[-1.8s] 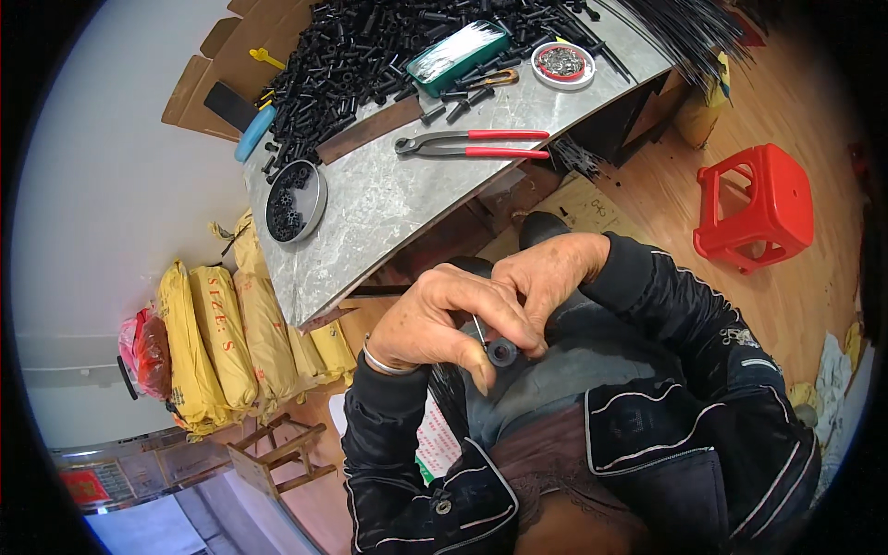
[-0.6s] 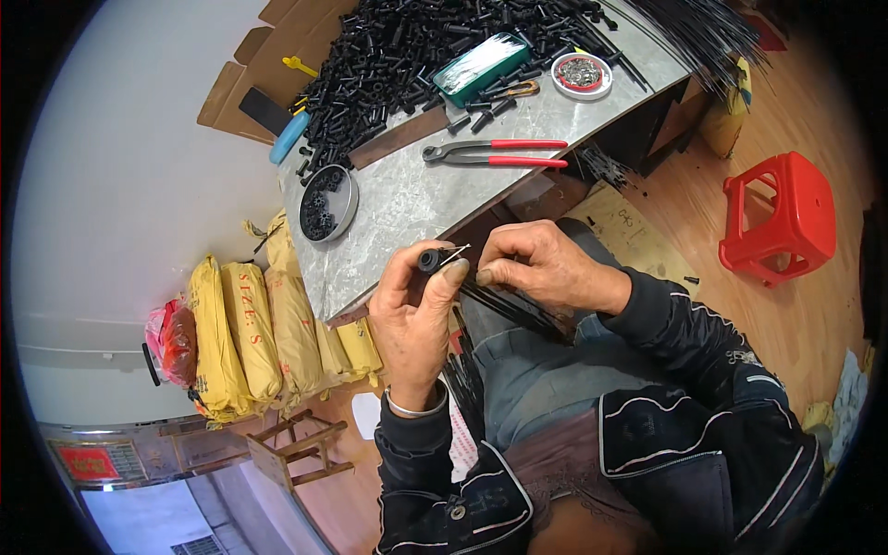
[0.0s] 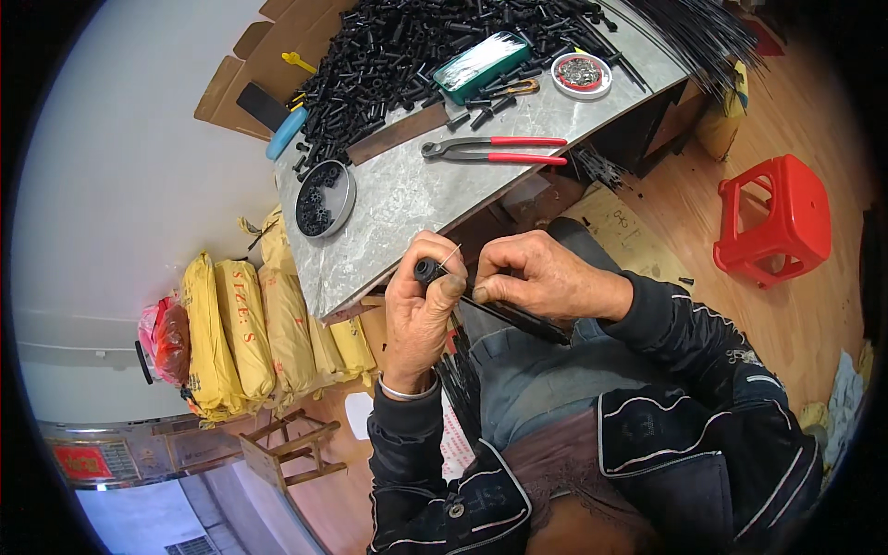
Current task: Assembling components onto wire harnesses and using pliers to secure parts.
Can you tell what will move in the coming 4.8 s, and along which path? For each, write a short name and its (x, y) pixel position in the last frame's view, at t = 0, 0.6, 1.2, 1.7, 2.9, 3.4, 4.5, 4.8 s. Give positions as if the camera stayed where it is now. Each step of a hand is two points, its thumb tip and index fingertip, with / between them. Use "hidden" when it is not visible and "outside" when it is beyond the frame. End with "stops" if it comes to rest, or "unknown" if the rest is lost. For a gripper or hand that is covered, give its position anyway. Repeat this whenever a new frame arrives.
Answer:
red-handled pliers: (488, 148) (488, 148) (488, 148) (480, 139) (510, 276) (528, 295) (537, 316) (539, 329)
black rib bundle with plastic hub: (479, 298) (462, 318) (485, 322) (473, 321) (469, 334) (470, 347) (473, 336) (477, 338)
left hand: (464, 282)/(458, 272) (377, 303)/(434, 285) (426, 273)/(454, 294) (387, 287)/(451, 270) (386, 294)/(457, 287) (399, 298)/(472, 296) (412, 300)/(490, 301) (417, 299)/(492, 305)
right hand: (483, 297)/(489, 288) (437, 279)/(448, 271) (455, 260)/(466, 265) (499, 156)/(508, 142) (556, 291)/(545, 271) (569, 318)/(565, 309) (554, 339)/(555, 346) (541, 347)/(574, 367)

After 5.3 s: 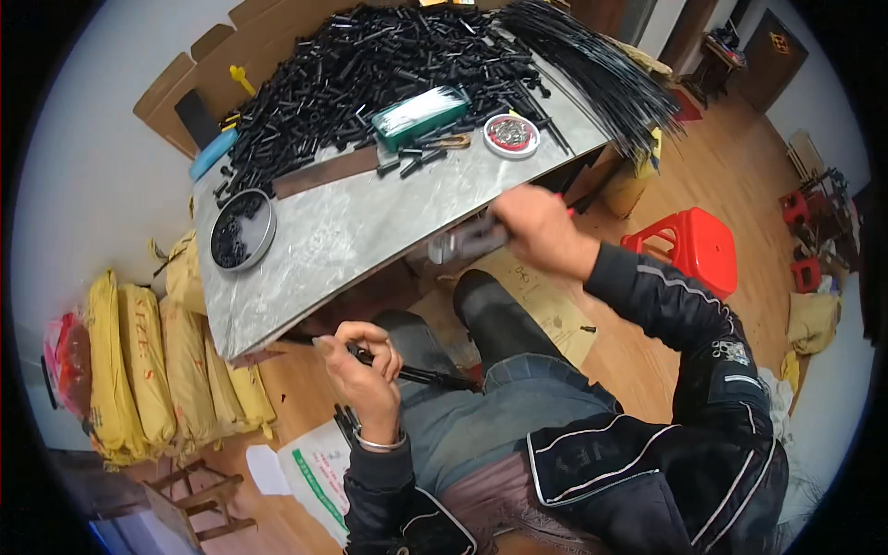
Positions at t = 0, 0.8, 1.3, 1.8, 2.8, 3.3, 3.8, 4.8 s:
red-handled pliers: (493, 232) (511, 119) (512, 103) (400, 275) (401, 284) (408, 300) (432, 339) (458, 341)
black rib bundle with plastic hub: (405, 372) (413, 356) (418, 361) (382, 366) (397, 368) (405, 368) (391, 375) (410, 376)
left hand: (317, 335)/(380, 338) (328, 318)/(388, 326) (332, 333)/(396, 325) (327, 358)/(358, 300) (344, 350)/(373, 295) (347, 344)/(377, 298) (304, 335)/(374, 318) (327, 316)/(403, 326)
right hand: (507, 229)/(501, 218) (517, 128)/(517, 122) (508, 118)/(517, 116) (374, 296)/(385, 320) (377, 316)/(386, 332) (381, 328)/(384, 330) (434, 371)/(420, 357) (459, 367)/(470, 354)

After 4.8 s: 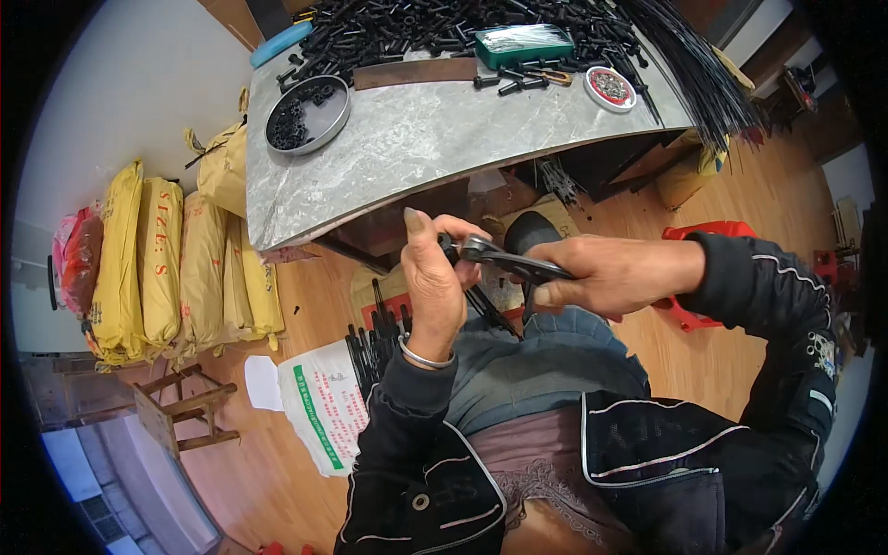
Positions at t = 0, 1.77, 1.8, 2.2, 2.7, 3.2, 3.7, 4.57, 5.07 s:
red-handled pliers: (536, 271) (504, 127) stops
black rib bundle with plastic hub: (479, 298) hidden hidden (371, 354) (371, 357) hidden hidden hidden hidden
left hand: (401, 213)/(479, 243) (352, 319)/(343, 320) (349, 319)/(340, 321) (357, 304)/(344, 304) (361, 319)/(355, 319) (367, 313)/(364, 313) (373, 317)/(375, 319) (604, 124)/(622, 106) (608, 124)/(619, 110)
right hand: (537, 297)/(546, 287) (656, 57)/(661, 60) (646, 58)/(653, 59) (624, 74)/(636, 62) (658, 71)/(670, 63) (601, 67)/(607, 64) (649, 55)/(649, 50) (587, 67)/(595, 29) (529, 2)/outside

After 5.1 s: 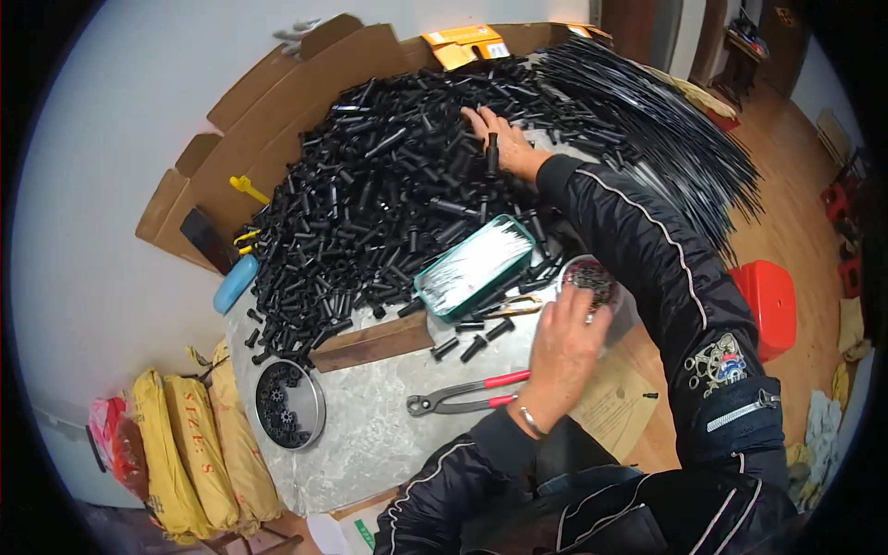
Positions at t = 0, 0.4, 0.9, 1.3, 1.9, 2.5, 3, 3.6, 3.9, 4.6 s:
bunch of thin black ribs: hidden hidden hidden hidden hidden hidden (564, 135) (573, 154) (575, 160) (587, 120)
left hand: (595, 329)/(605, 306) (613, 344)/(616, 304) (597, 323)/(602, 297) (599, 327)/(605, 301) (595, 336)/(599, 305) (602, 339)/(608, 307) (593, 345)/(589, 323) (599, 332)/(602, 299) stops
right hand: (473, 148)/(464, 108) (358, 135)/(353, 114) (502, 158)/(465, 97) (527, 157)/(527, 129) (510, 92)/(526, 83) (454, 66)/(468, 71) (312, 118)/(318, 101) (580, 177)/(601, 157) (596, 195)/(608, 163) (599, 135)/(609, 135)

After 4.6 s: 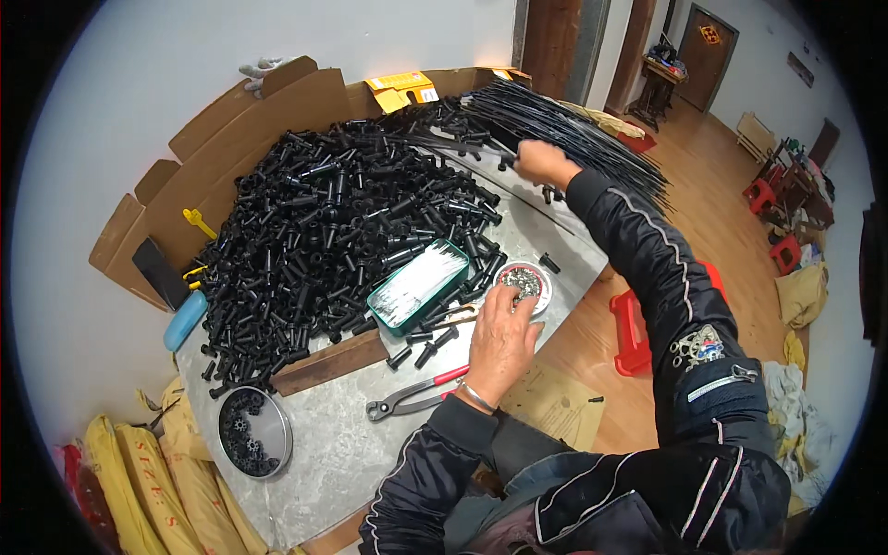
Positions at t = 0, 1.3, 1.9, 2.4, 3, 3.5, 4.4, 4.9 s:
bunch of thin black ribs: (506, 155) (587, 68) (562, 228) (273, 446) (253, 494) outside outside outside
left hand: (535, 327)/(533, 300) (534, 325)/(534, 299) (490, 162)/(512, 174) (143, 318)/(185, 299) (169, 447)/(156, 394) (348, 522)/(359, 482) outside/(313, 522) outside
right hand: (517, 167)/(526, 167) (599, 74)/(604, 70) (537, 250)/(533, 249) (577, 165)/(580, 165) (608, 152)/(605, 156) (421, 474)/(414, 463) (409, 370)/(397, 353) (349, 351)/(323, 342)

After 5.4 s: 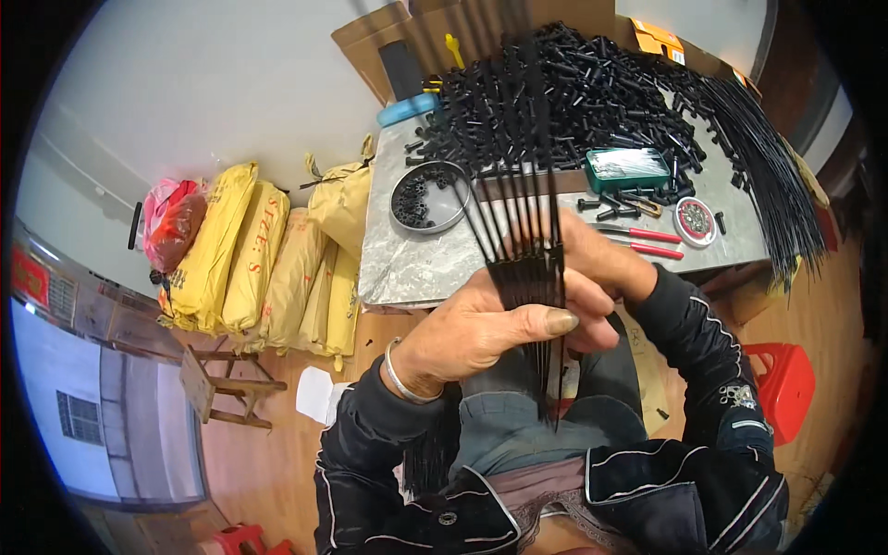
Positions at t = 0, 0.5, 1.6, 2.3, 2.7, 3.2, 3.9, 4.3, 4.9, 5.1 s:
bunch of thin black ribs: (527, 275) (548, 252) (540, 255) (543, 250) (541, 241) (531, 242) (542, 237) (541, 238) (550, 240) (549, 244)
left hand: (573, 317)/(599, 306) (573, 278)/(584, 269) (569, 266)/(575, 262) (569, 272)/(576, 264) (557, 272)/(551, 251) (532, 198)/(538, 189) (548, 199)/(555, 187) (547, 195)/(554, 184) (559, 203)/(566, 199) (564, 211)/(567, 198)
right hand: (531, 251)/(507, 236) (566, 175)/(533, 153) (766, 100)/(756, 113) (675, 109)/(667, 91) (528, 156)/(512, 168) (529, 264)/(519, 250) (637, 145)/(639, 143) (582, 174)/(581, 164) (575, 182)/(582, 172) (568, 186)/(580, 172)

